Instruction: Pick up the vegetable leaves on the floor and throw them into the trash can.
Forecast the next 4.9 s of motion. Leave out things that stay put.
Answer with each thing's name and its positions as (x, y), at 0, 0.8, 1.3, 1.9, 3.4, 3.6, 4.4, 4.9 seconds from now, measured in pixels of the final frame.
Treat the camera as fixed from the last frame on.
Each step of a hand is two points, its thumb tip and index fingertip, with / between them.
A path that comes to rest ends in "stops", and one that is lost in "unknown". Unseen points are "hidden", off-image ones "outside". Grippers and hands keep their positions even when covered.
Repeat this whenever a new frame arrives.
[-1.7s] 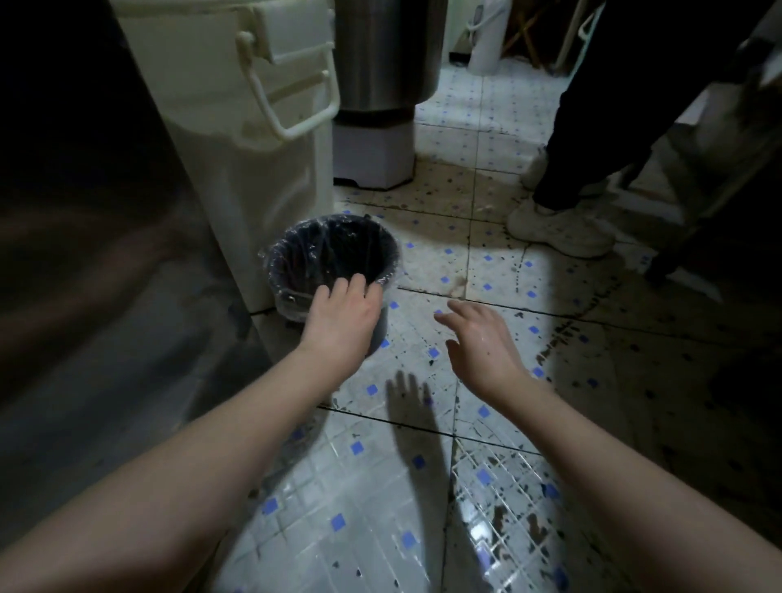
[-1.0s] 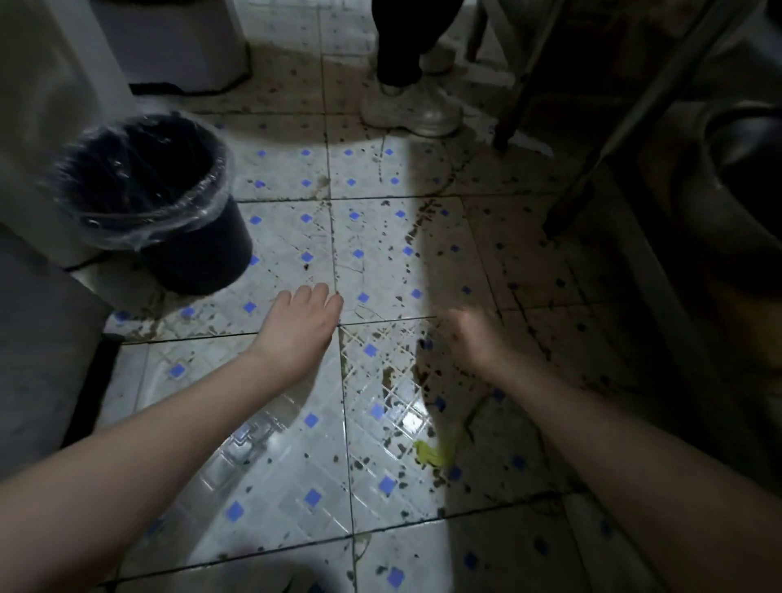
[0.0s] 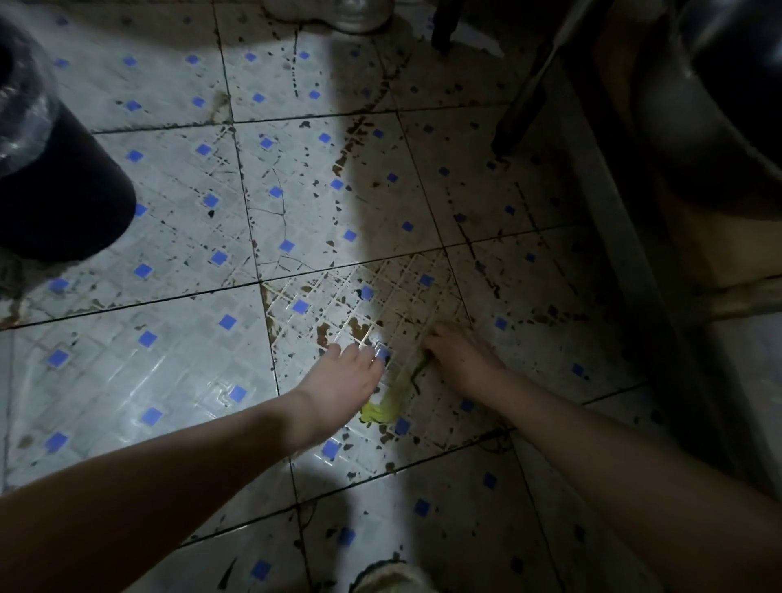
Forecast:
pale yellow-green vegetable leaf: (381, 410) (341, 370) (315, 345) (315, 351) (260, 337) (223, 327) (3, 185) outside
thin dark green vegetable strip: (418, 372) (413, 324) (387, 314) (389, 314) (332, 318) (307, 301) (144, 185) outside
left hand: (358, 382)/(374, 350) (355, 386)/(377, 361) (278, 350)/(294, 330) (277, 353)/(293, 334) (209, 339)/(229, 315) (165, 330)/(183, 305) outside outside
right hand: (438, 352)/(429, 351) (424, 325)/(426, 327) (405, 311)/(403, 313) (407, 324)/(403, 313) (365, 311)/(344, 305) (342, 289)/(318, 284) (193, 179)/(168, 172) (63, 94)/(26, 86)

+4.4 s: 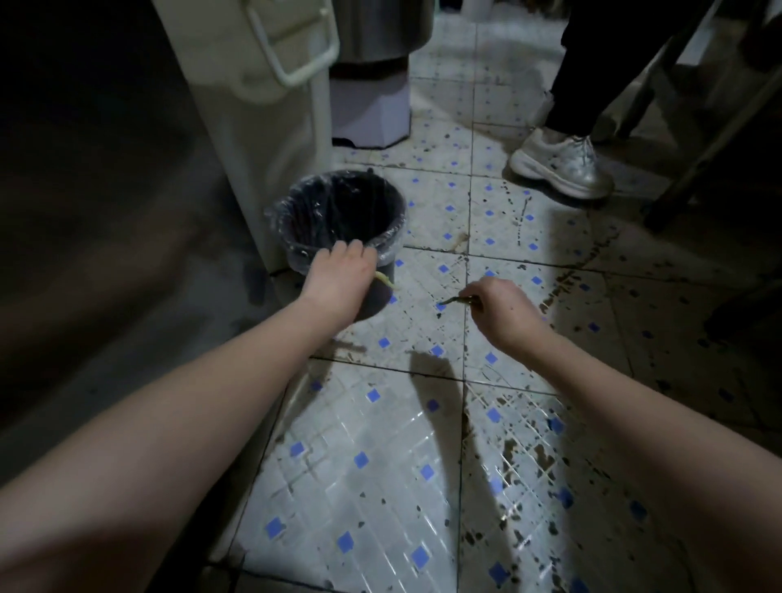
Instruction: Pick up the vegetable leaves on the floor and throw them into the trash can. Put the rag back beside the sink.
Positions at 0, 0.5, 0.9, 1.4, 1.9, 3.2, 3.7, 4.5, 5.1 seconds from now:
pale yellow-green vegetable leaf: (384, 280) (351, 239) (336, 249) hidden hidden hidden hidden hidden hidden
thin dark green vegetable strip: (458, 300) (414, 237) (360, 196) hidden hidden hidden hidden hidden hidden
left hand: (352, 274)/(361, 254) (316, 237)/(329, 205) (309, 249)/(307, 215) (320, 243)/(320, 212) (332, 249)/(333, 216) unknown
right hand: (479, 300)/(460, 291) (433, 239)/(414, 231) (372, 196)/(359, 190) (382, 227)/(370, 195) (427, 261)/(404, 222) unknown

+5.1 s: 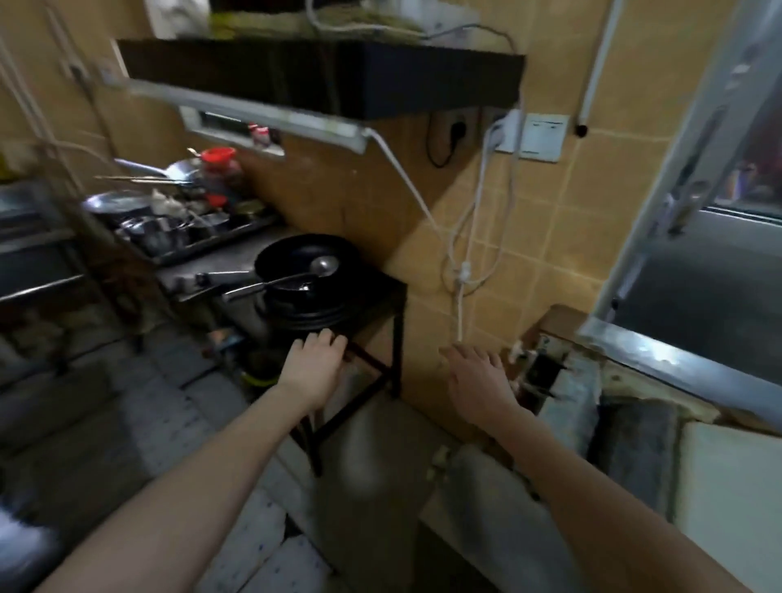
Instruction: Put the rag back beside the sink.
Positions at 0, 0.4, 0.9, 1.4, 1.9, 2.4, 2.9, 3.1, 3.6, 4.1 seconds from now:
gray rag: hidden (193, 281) (193, 281) (193, 281) (193, 281) (192, 277) (163, 279) (125, 267) (50, 248) (15, 236)
left hand: (340, 362)/(341, 338) (171, 355)/(169, 337) (56, 350)/(59, 338) (77, 304)/(76, 298) (78, 287)/(80, 282) (96, 281)/(103, 279) (74, 270)/(78, 268) (41, 264)/(43, 262) outside outside
right hand: (452, 369)/(442, 350) (295, 345)/(293, 331) (198, 335)/(191, 318) (165, 293)/(154, 280) (162, 276)/(158, 269) (176, 282)/(181, 271) (162, 268)/(157, 270) (128, 256)/(121, 257) (50, 235)/(41, 235) (16, 225)/(6, 223)

